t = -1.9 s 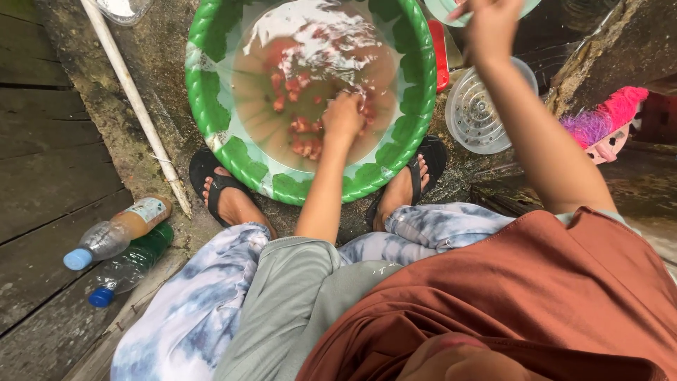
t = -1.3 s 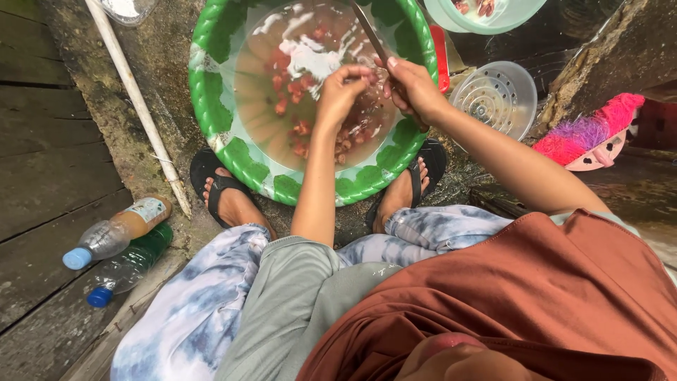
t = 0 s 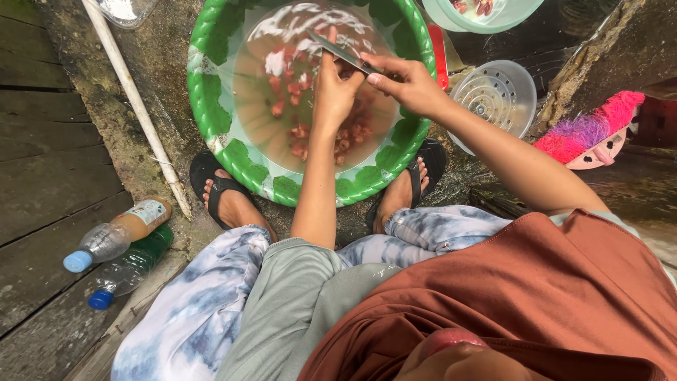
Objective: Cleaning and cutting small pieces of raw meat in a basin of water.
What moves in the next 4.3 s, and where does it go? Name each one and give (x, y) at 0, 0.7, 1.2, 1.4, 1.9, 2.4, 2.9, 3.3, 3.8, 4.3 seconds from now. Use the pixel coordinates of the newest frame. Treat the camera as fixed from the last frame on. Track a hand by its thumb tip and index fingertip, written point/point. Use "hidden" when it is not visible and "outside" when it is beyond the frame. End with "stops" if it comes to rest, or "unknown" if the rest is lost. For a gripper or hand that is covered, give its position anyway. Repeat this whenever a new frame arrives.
wooden-handled knife: (367, 68) (377, 66) (418, 41) (476, 23) (396, 58) (386, 61) (379, 63) (378, 65) (382, 63) (388, 67)
small piece of raw meat: (350, 66) (351, 61) (400, 22) hidden hidden hidden hidden hidden hidden hidden
left hand: (363, 66)/(330, 26) (346, 73)/(323, 30) (357, 71)/(329, 27) (346, 92)/(347, 72) (369, 113)/(364, 98) (369, 71)/(371, 68) (364, 64)/(366, 58) (367, 63)/(368, 52) (375, 65)/(375, 53) (364, 63)/(366, 48)
right hand: (371, 80)/(363, 55) (382, 64)/(383, 48) (419, 26)/(405, 37) outside/(473, 11) (388, 53)/(394, 35) (393, 62)/(382, 62) (386, 70)/(375, 61) (383, 73)/(374, 54) (384, 69)/(379, 54) (395, 54)/(381, 56)

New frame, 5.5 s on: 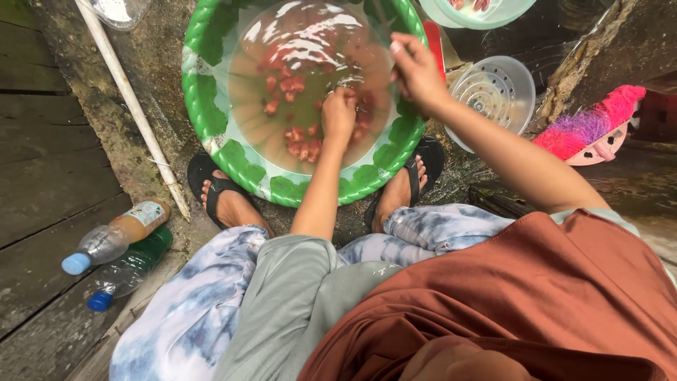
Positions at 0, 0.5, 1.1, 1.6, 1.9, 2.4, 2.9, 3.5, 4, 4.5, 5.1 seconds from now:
wooden-handled knife: (394, 44) (366, 64) (371, 59) (384, 64) (435, 37) (425, 34) (366, 67) (371, 57) (359, 58) (364, 62) (368, 57)
small piece of raw meat: hidden hidden hidden hidden hidden hidden (353, 71) (360, 54) (355, 56) (363, 59) (366, 63)
left hand: (351, 98)/(349, 90) (356, 62)/(360, 53) (362, 62)/(366, 55) (359, 62)/(360, 45) (330, 71)/(330, 56) (300, 92)/(292, 79) (350, 79)/(346, 73) (350, 58)/(352, 51) (350, 57)/(353, 43) (357, 58)/(362, 51) (363, 65)/(367, 59)
right hand: (396, 48)/(391, 37) (372, 79)/(367, 55) (376, 76)/(371, 53) (389, 50)/(378, 57) (450, 3)/(433, 36) (420, 13)/(417, 19) (371, 70)/(362, 67) (377, 56)/(361, 48) (369, 67)/(359, 46) (367, 74)/(364, 49) (374, 60)/(379, 62)

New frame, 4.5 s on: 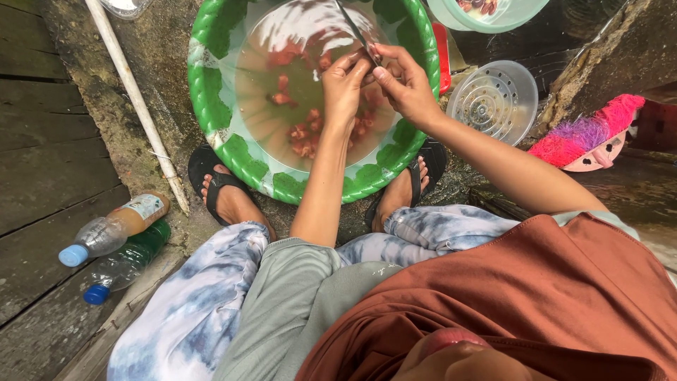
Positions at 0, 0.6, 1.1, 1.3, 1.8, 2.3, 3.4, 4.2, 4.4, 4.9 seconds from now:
wooden-handled knife: (373, 59) (378, 54) (390, 59) (390, 58) (490, 18) (420, 40) (384, 55) (380, 59) (396, 52) (382, 60)
left hand: (366, 56)/(371, 48) (371, 63)/(376, 57) (359, 55)/(363, 49) (369, 64)/(363, 51) (302, 70)/(290, 54) (314, 98)/(311, 93) (357, 59)/(358, 43) (362, 63)/(371, 56) (358, 61)/(364, 53) (357, 58)/(355, 38)
right hand: (376, 72)/(374, 46) (384, 59)/(389, 60) (394, 42)/(381, 64) (396, 41)/(383, 62) outside (420, 21)/(412, 25) (389, 60)/(380, 58) (383, 73)/(379, 50) (393, 60)/(391, 38) (383, 72)/(382, 47)

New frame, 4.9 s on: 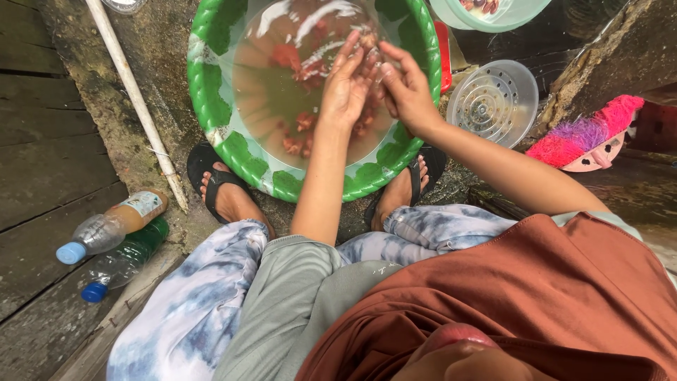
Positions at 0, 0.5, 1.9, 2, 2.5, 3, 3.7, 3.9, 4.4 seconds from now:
wooden-handled knife: (384, 55) (378, 54) (389, 56) (389, 56) (394, 62) (408, 56) (415, 41) (387, 58) (375, 55)
small piece of raw meat: (367, 42) (375, 43) (379, 53) (378, 53) (381, 58) (393, 36) hidden hidden hidden
small piece of raw meat: hidden hidden hidden hidden hidden hidden hidden (357, 102) (366, 59)
left hand: (358, 53)/(356, 33) (368, 51)/(370, 42) (382, 57)/(379, 57) (383, 58)/(380, 58) (379, 69)/(378, 63) (360, 63)/(364, 55) (358, 113)/(360, 105) (360, 107)/(362, 103) (364, 60)/(362, 46)
right hand: (384, 68)/(383, 42) (382, 69)/(380, 38) (395, 57)/(381, 45) (396, 57)/(382, 47) (402, 48)/(393, 61) (416, 31)/(403, 54) (411, 29)/(407, 14) (390, 57)/(381, 46) (382, 62)/(369, 48)

